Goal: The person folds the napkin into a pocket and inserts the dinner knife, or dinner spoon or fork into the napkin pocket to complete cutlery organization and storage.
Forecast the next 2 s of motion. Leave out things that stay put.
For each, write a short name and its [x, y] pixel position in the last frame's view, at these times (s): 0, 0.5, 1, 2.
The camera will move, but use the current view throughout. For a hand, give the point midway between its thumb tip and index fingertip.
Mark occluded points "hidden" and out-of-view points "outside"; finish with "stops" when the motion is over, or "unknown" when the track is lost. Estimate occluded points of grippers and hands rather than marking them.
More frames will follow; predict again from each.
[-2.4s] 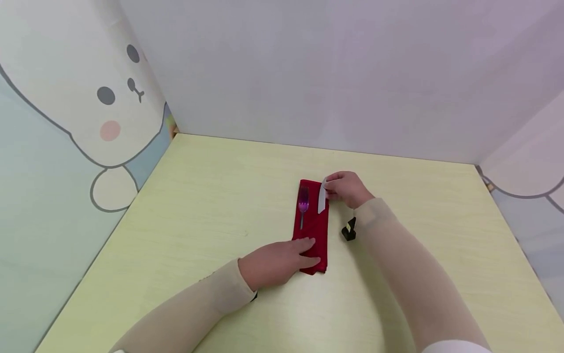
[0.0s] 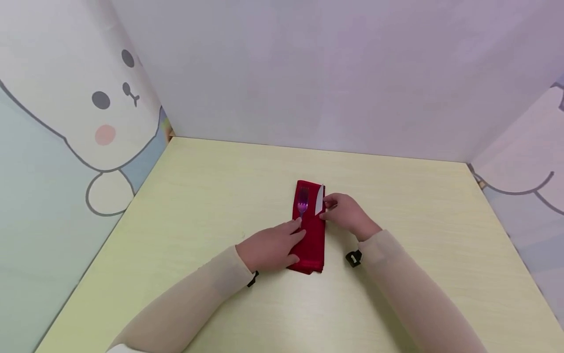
left hand: [301, 249] [301, 248] [293, 259] unknown
right hand: [323, 209] [328, 211] [323, 237] unknown

